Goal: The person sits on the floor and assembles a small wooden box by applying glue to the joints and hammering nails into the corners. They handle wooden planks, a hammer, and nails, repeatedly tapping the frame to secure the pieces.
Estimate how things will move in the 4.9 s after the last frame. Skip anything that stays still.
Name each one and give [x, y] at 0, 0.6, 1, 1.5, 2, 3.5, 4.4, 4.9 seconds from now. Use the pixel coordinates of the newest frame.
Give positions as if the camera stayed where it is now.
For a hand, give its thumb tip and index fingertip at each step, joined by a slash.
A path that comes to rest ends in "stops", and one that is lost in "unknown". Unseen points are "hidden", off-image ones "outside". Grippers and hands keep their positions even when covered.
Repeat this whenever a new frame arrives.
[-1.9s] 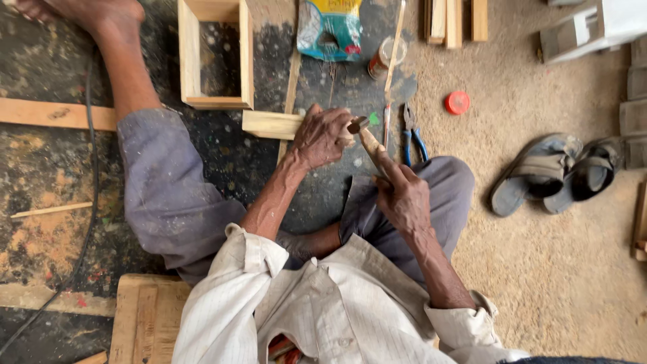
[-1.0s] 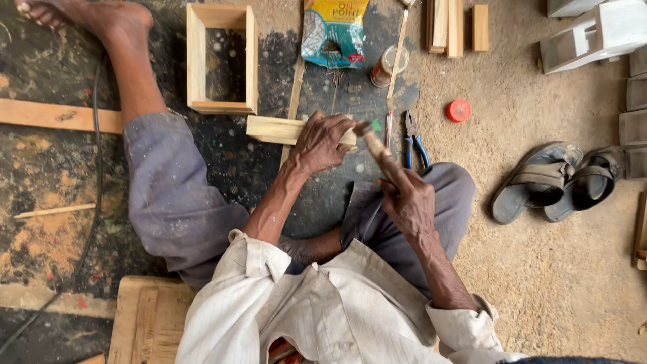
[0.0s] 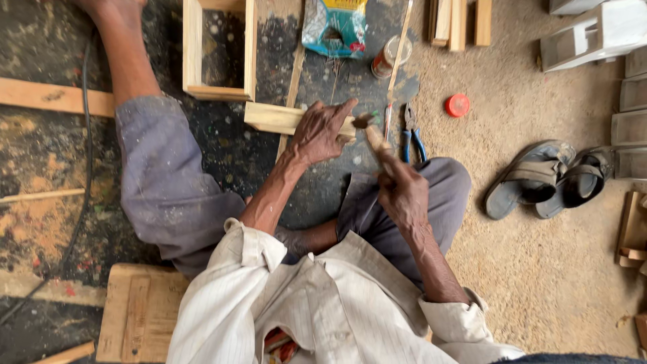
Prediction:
small hammer with wooden handle: [376, 143] [373, 141] [377, 142] [379, 148] [369, 149] [369, 149] [369, 149] [371, 156]
shallow rectangular wooden frame: [299, 121] [299, 121] [299, 122] [305, 124] [306, 147] [307, 129] [307, 141] [320, 133]
left hand: [345, 138]/[352, 98] [342, 142]/[351, 99] [345, 142]/[354, 99] [263, 115]/[249, 100] [263, 160]/[251, 146] [251, 116]/[253, 138] [257, 143]/[253, 131] [281, 144]/[272, 131]
right hand: [386, 171]/[389, 147] [383, 172]/[386, 143] [383, 170]/[391, 145] [378, 163]/[382, 134] [358, 152]/[357, 139] [350, 95]/[349, 114] [367, 131]/[355, 117] [368, 160]/[389, 134]

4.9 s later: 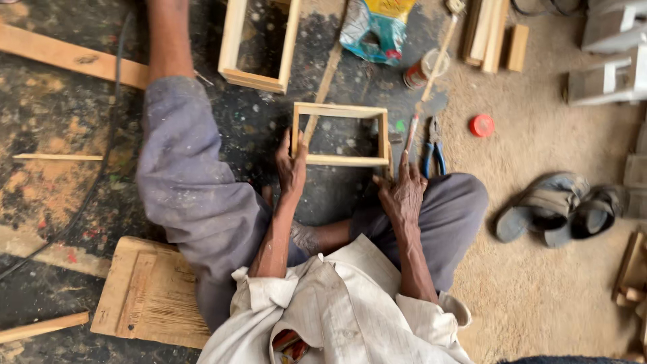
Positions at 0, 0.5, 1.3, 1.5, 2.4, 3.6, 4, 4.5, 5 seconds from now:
small hammer with wooden handle: [390, 164] [430, 179] [416, 159] [410, 158] [427, 150] [348, 123] [376, 118] [436, 165] [427, 165]
shallow rectangular wooden frame: [341, 134] [350, 130] [345, 137] [344, 138] [357, 145] [364, 141] [364, 142] [358, 145] [356, 145]
left hand: [301, 139]/[292, 126] [307, 133]/[303, 109] [357, 141]/[358, 112] [356, 141]/[359, 112] [365, 150]/[371, 120] [376, 151]/[374, 122] [361, 135]/[361, 134] [324, 107]/[322, 103] [318, 112]/[311, 101]
right hand: [384, 168]/[409, 144] [428, 200]/[444, 182] [411, 175]/[403, 171] [409, 177]/[402, 170] [411, 172]/[428, 158] [356, 148]/[359, 126] [375, 145]/[385, 122] [429, 184]/[448, 169] [418, 187]/[439, 168]

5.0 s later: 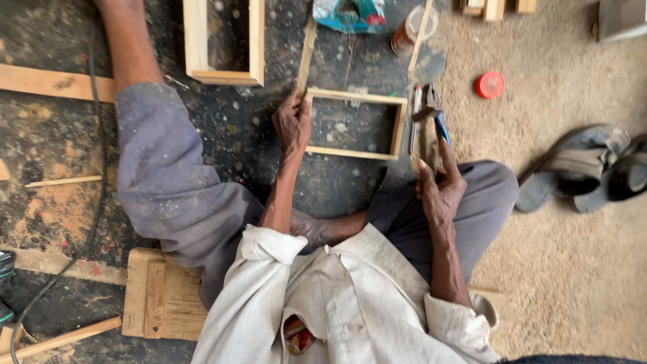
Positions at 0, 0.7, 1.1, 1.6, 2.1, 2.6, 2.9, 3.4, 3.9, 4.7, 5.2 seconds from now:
small hammer with wooden handle: [429, 139] [414, 129] [414, 120] stops
shallow rectangular wooden frame: [354, 124] [345, 129] [344, 132] [344, 125] [341, 112] [342, 102] [342, 101] [344, 100] [344, 111] [346, 124] [346, 124]
left hand: [309, 95]/[301, 84] [299, 122]/[298, 116] [290, 111]/[296, 123] [284, 109]/[297, 125] [279, 126]/[278, 96] [297, 112]/[293, 94] [301, 117]/[294, 101] [296, 115]/[290, 94] [306, 116]/[286, 88] [305, 133]/[292, 109] [306, 132]/[294, 108]
right hand: [422, 163]/[445, 138] [406, 168]/[420, 133] [386, 156]/[389, 140] [395, 132]/[401, 122] [397, 101]/[403, 93] [395, 91]/[402, 83] [400, 83]/[399, 75] [388, 110]/[400, 81] [397, 112]/[397, 93] [402, 136]/[400, 109] [400, 131]/[402, 108]

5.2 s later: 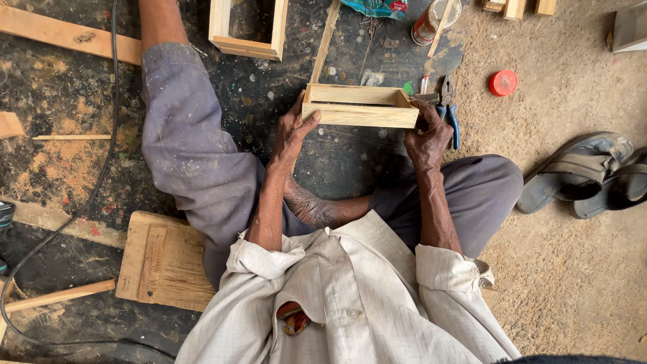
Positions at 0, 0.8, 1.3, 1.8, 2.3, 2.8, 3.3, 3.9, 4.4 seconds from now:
small hammer with wooden handle: [428, 100] [428, 100] [428, 100] [428, 100] [428, 100] [428, 100] [421, 115] [453, 116] [464, 142]
shallow rectangular wooden frame: [360, 106] [370, 80] [371, 84] [371, 84] [371, 84] [371, 84] [371, 84] [363, 81] [364, 82]
left hand: [319, 113]/[308, 90] [328, 85]/[315, 63] [352, 44]/[360, 36] [363, 48]/[370, 41] [355, 43]/[365, 36] [361, 52]/[369, 47] [378, 23]/[387, 26] [412, 77]/[417, 69] [409, 80]/[414, 63]
right hand: [410, 123]/[414, 99] [414, 94]/[422, 71] [410, 145]/[418, 122] [404, 145]/[410, 123] [398, 143]/[408, 121] [395, 141]/[406, 120] [401, 145]/[419, 117] [422, 139]/[439, 121] [429, 168]/[460, 146]

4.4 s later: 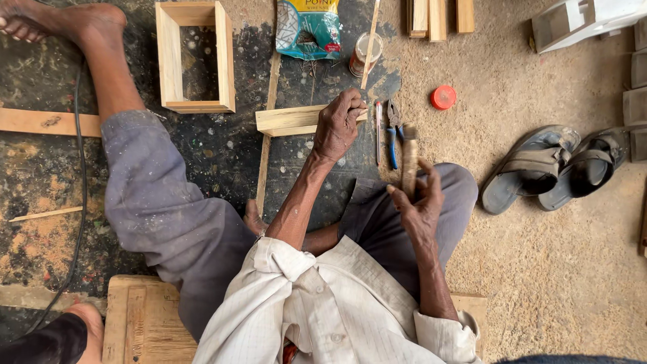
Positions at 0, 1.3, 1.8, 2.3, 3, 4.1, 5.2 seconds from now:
small hammer with wooden handle: [409, 160] [386, 127] [395, 125] [396, 119] [386, 127] [400, 119] [397, 123]
left hand: [358, 109]/[358, 94] [359, 109]/[357, 96] [356, 117]/[367, 106] [351, 123]/[369, 104] [350, 122]/[368, 104] [362, 116]/[359, 85] [358, 117]/[356, 81]
right hand: [392, 187]/[418, 161] [396, 164]/[398, 137] [401, 158]/[410, 133] [402, 152]/[408, 129] [400, 160]/[399, 135] [402, 157]/[405, 137] [406, 155]/[405, 132]

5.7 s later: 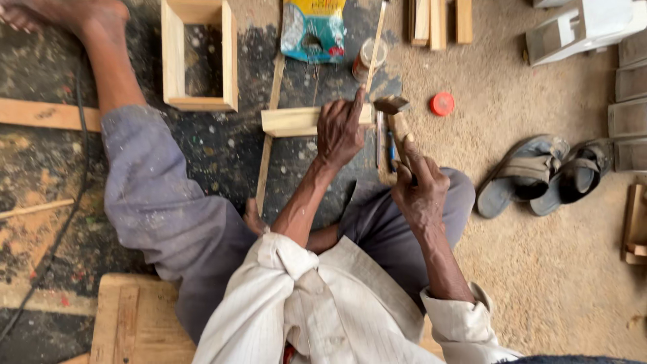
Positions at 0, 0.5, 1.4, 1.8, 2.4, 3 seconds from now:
small hammer with wooden handle: [398, 127] [399, 124] [412, 140] [341, 157] [354, 153] [331, 164]
left hand: [359, 121]/[358, 85] [361, 120]/[358, 86] [347, 114]/[353, 87] [316, 131]/[334, 102] [321, 126]/[334, 103] [315, 140]/[306, 133]
right hand: [402, 164]/[401, 138] [402, 163]/[402, 134] [393, 160]/[426, 140] [325, 155]/[330, 161] [333, 151]/[344, 162] [327, 184]/[344, 176]

